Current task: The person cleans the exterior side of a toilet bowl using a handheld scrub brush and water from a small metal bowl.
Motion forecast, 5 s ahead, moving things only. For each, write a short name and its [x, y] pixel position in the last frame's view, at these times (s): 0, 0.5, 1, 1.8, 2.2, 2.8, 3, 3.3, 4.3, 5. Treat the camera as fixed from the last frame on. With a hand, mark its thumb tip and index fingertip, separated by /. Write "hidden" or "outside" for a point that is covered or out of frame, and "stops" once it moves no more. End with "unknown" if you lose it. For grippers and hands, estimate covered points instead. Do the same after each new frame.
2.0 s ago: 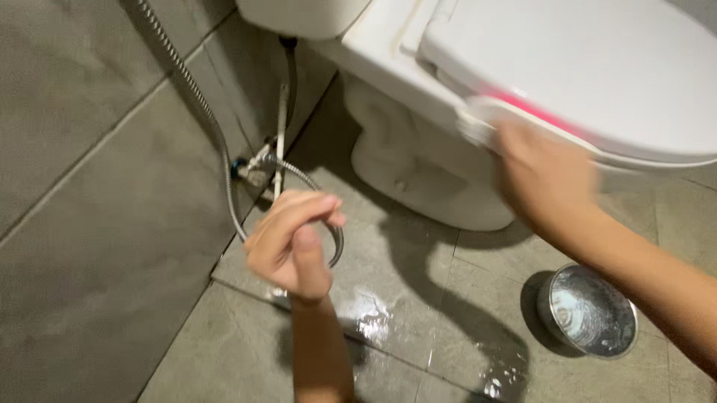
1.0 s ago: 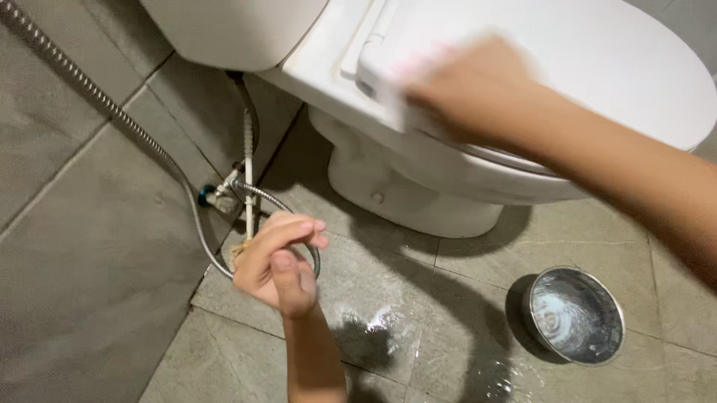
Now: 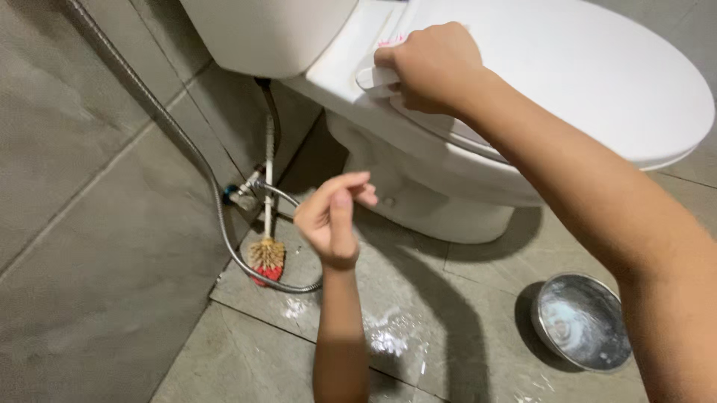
white scrub brush with pink bristles: [401, 60] [433, 83] [506, 126] [437, 90] [486, 105] [477, 101] [472, 116] [403, 78] [582, 196] [549, 160]
left hand: [341, 188]/[360, 173] [341, 186]/[359, 170] [316, 189]/[336, 171] [329, 188]/[350, 169] [296, 198]/[320, 177] [336, 183]/[359, 165] [348, 178]/[370, 161] [312, 200]/[336, 183] [354, 205]/[374, 188] [326, 200]/[350, 180]
right hand: [406, 89]/[397, 76] [421, 107]/[408, 102] [490, 162]/[463, 144] [411, 117]/[399, 126] [484, 152]/[475, 124] [473, 135]/[459, 132] [454, 143]/[431, 136] [379, 98]/[379, 94] [583, 218]/[578, 217] [520, 174]/[508, 163]

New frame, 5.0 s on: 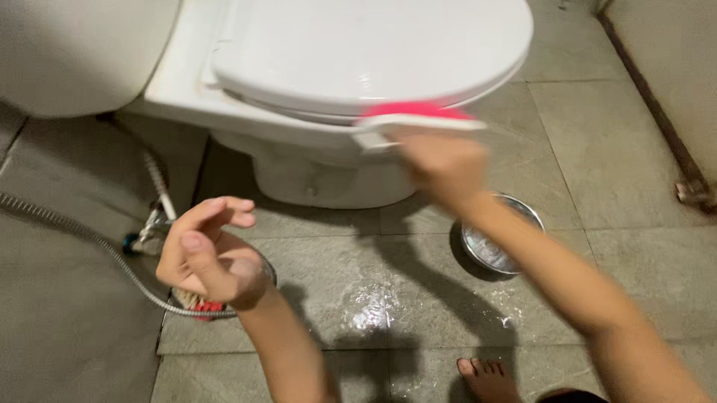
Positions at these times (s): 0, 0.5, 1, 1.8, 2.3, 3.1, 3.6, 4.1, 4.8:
white scrub brush with pink bristles: [419, 121] [278, 100] [314, 86] [217, 60] [304, 87] [281, 79] [311, 91] [266, 52] [509, 79]
left hand: [187, 234]/[214, 203] [193, 245]/[223, 218] [190, 243]/[213, 210] [168, 252]/[195, 217] [154, 246]/[182, 208] [175, 240]/[204, 205] [184, 232]/[207, 202] [192, 233]/[214, 207] [287, 216]/[304, 188]
right hand: [398, 142]/[386, 135] [245, 115]/[250, 115] [316, 120]/[308, 114] [225, 78]/[207, 52] [305, 126]/[314, 90] [284, 124]/[278, 92] [316, 127]/[314, 115] [242, 80]/[249, 70] [515, 85]/[510, 71]

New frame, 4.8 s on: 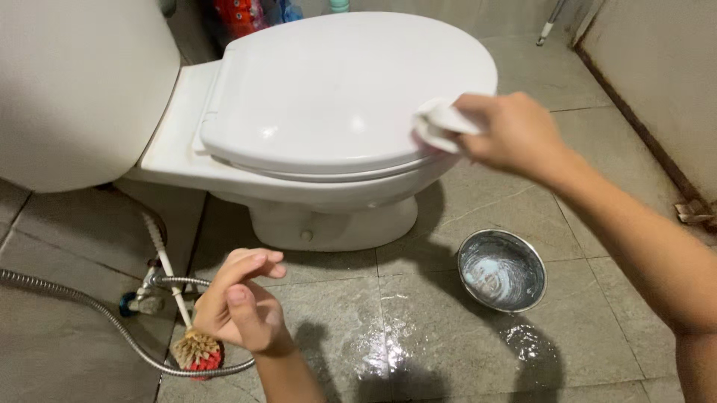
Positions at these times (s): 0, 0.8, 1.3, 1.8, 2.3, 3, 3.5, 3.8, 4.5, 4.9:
white scrub brush with pink bristles: [446, 127] [496, 115] [466, 161] [380, 223] [483, 233] [476, 270] [483, 285] [502, 276] [393, 270] [365, 241]
left hand: [237, 284]/[257, 253] [271, 274]/[282, 249] [239, 324]/[257, 288] [172, 383]/[198, 330] [228, 325]/[250, 300] [453, 281]/[438, 260] [455, 282]/[442, 265] [417, 277]/[410, 267] [308, 305]/[300, 297] [287, 287]/[286, 279]
right hand: [451, 132]/[446, 119] [504, 116]/[506, 117] [469, 173]/[470, 167] [373, 239]/[371, 239] [482, 236]/[491, 224] [473, 266]/[479, 258] [474, 280]/[469, 279] [500, 264]/[484, 263] [404, 255]/[383, 255] [382, 229]/[360, 225]

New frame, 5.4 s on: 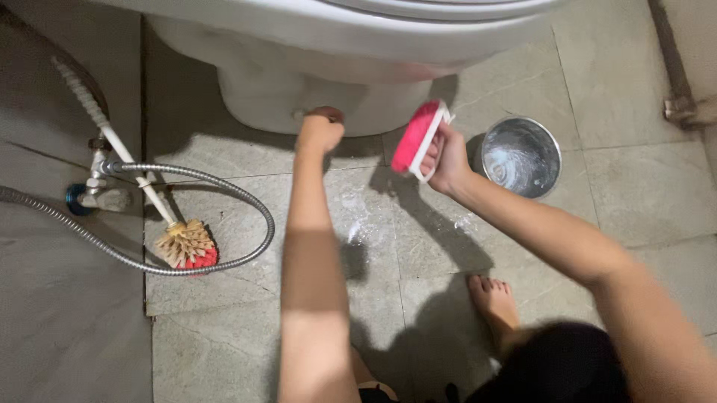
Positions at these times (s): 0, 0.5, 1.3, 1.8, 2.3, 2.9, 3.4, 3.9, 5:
white scrub brush with pink bristles: [421, 139] [455, 94] [474, 94] [505, 91] [467, 96] [554, 71] [428, 102] [387, 64] [314, 50]
left hand: [337, 124]/[341, 116] [381, 109]/[383, 108] [339, 124]/[340, 127] [354, 130]/[355, 132] [347, 132]/[346, 127] [366, 180]/[372, 166] [382, 170]/[386, 157] [367, 80]/[371, 88] [294, 36]/[282, 22]
right hand: [438, 118]/[435, 136] [489, 71]/[460, 79] [498, 89]/[479, 92] [502, 97]/[504, 96] [449, 113]/[468, 96] [525, 94]/[540, 87] [418, 135]/[419, 124] [373, 92]/[372, 82] [534, 190]/[557, 169]

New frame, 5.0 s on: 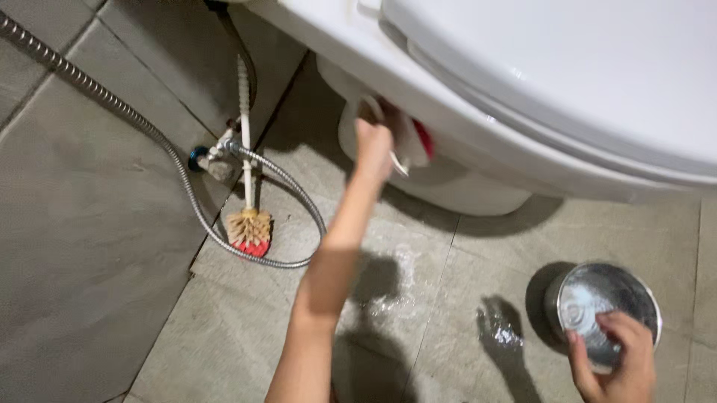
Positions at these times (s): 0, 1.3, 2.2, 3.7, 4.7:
white scrub brush with pink bristles: [397, 132] [385, 135] [408, 150] [417, 149] [543, 222]
left hand: [384, 117]/[378, 103] [365, 114]/[352, 98] [402, 146]/[393, 131] [395, 120]/[393, 125] [497, 224]/[507, 224]
right hand: [574, 335]/[605, 324] [427, 277]/[428, 248] [492, 333]/[506, 288] [468, 329]/[479, 299] [552, 243]/[551, 251]

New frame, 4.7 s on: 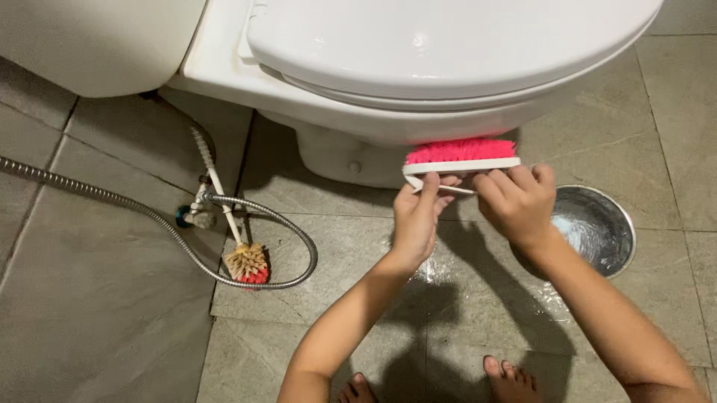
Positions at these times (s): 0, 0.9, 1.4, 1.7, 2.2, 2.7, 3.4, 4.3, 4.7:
white scrub brush with pink bristles: [462, 160] [419, 167] [477, 174] [543, 153] [532, 156] [548, 152] [574, 136] [551, 149] [537, 154]
left hand: [427, 174]/[440, 172] [387, 205]/[401, 199] [366, 204]/[378, 201] [365, 206]/[376, 202] [373, 205]/[384, 203] [395, 202]/[405, 199] [408, 207]/[419, 205] stops
right hand: [471, 174]/[475, 181] [425, 199]/[426, 191] [472, 198]/[477, 193] [538, 160]/[542, 165] [528, 157]/[531, 163] [549, 159]/[543, 171] [579, 137]/[575, 138] [558, 149]/[559, 156] [537, 160]/[539, 169]

